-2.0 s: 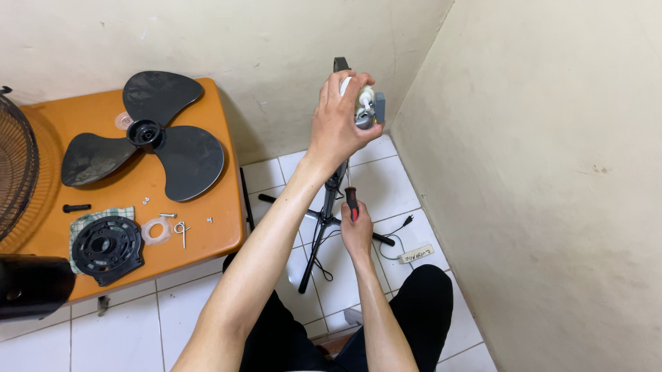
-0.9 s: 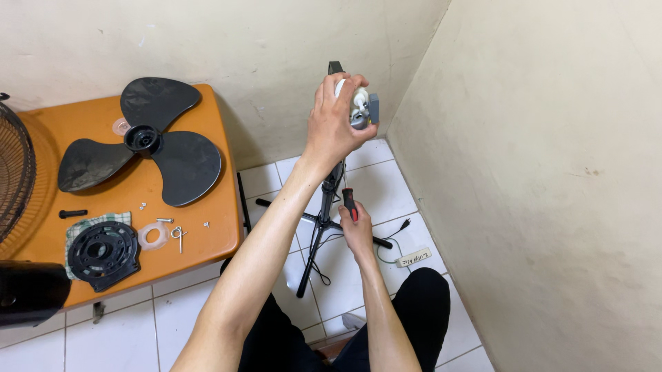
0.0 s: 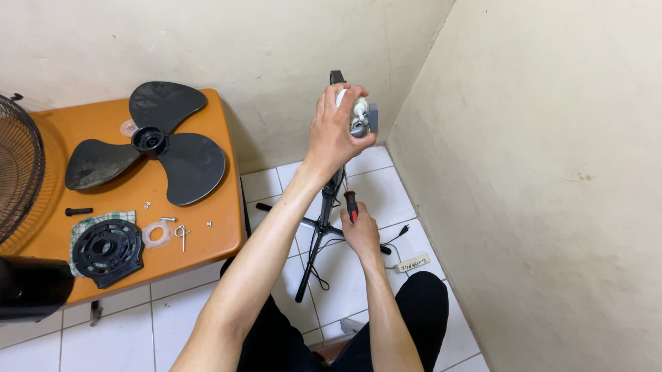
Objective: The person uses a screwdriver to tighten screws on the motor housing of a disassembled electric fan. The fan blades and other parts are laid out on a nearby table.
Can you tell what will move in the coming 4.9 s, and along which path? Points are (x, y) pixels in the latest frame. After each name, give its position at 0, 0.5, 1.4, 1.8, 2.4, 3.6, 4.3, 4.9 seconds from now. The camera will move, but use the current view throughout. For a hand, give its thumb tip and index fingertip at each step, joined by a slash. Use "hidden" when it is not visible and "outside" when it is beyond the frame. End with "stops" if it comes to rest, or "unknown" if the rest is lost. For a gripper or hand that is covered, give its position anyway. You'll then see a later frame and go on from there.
right hand: (343, 210)/(351, 209) (342, 211)/(341, 212) (352, 214)/(340, 217) (356, 213)/(342, 216) (359, 214)/(342, 214) (342, 214)/(346, 208) (347, 217)/(347, 217) (356, 218)/(347, 221)

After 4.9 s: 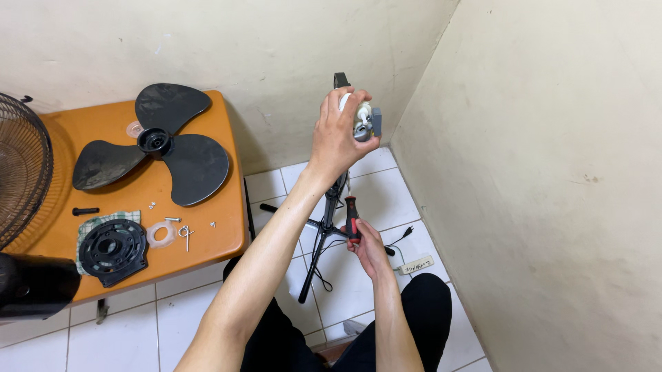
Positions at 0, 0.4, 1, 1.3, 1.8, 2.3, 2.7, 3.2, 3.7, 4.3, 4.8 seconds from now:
right hand: (359, 219)/(350, 222) (353, 219)/(348, 222) (360, 221)/(351, 223) (350, 224)/(352, 216) (353, 220)/(346, 223) (347, 223)/(355, 219) (359, 218)/(353, 215) (352, 216)/(359, 211) (349, 219)/(351, 219) (347, 219)/(347, 221) (356, 215)/(344, 217)

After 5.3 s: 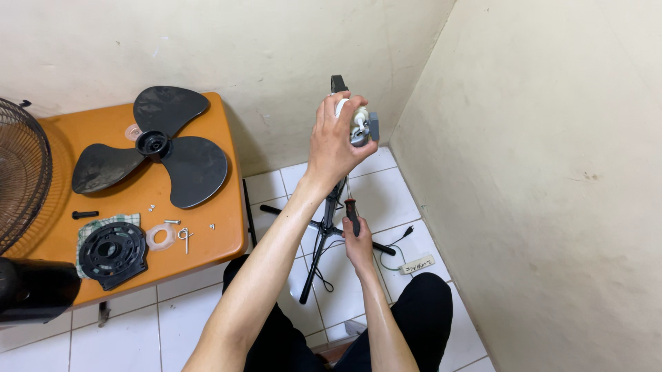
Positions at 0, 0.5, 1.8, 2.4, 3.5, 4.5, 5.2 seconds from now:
right hand: (345, 217)/(346, 219) (348, 220)/(346, 222) (345, 222)/(346, 221) (345, 221)/(346, 221) (347, 223)/(355, 213) (356, 214)/(353, 216) (351, 217)/(354, 204)

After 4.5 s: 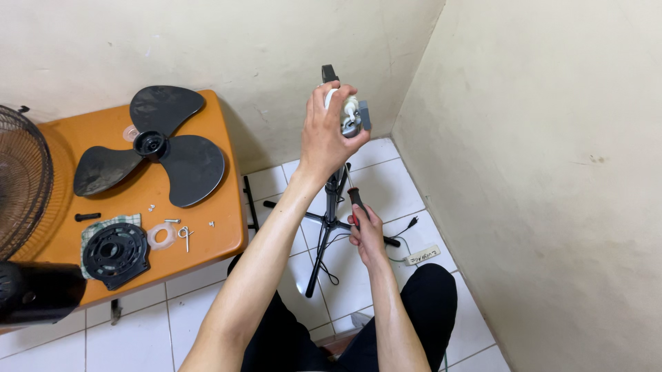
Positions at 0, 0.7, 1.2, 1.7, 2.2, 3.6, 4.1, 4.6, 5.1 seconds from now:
right hand: (356, 207)/(353, 209) (350, 210)/(353, 197) (348, 208)/(349, 198) (370, 204)/(358, 205) (356, 207)/(359, 202) (349, 214)/(343, 212) (349, 214)/(354, 210) (353, 215)/(358, 204) (345, 219)/(352, 208)

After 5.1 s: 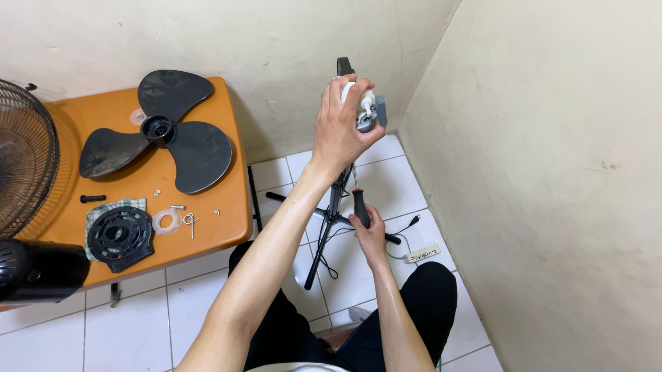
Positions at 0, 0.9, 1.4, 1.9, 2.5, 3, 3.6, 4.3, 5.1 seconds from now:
left hand: (379, 125)/(370, 87) (379, 125)/(368, 86) (377, 125)/(372, 87) (376, 124)/(371, 86) (376, 117)/(369, 77) (379, 123)/(365, 71) (304, 118)/(314, 107) (348, 154)/(335, 118) (352, 173)/(329, 113)
right hand: (351, 216)/(359, 205) (357, 212)/(354, 209) (356, 209)/(361, 198) (347, 209)/(353, 198) (351, 195)/(358, 183) (356, 203)/(355, 195) (364, 202)/(359, 199) (357, 200)/(368, 185) (364, 205)/(362, 195)

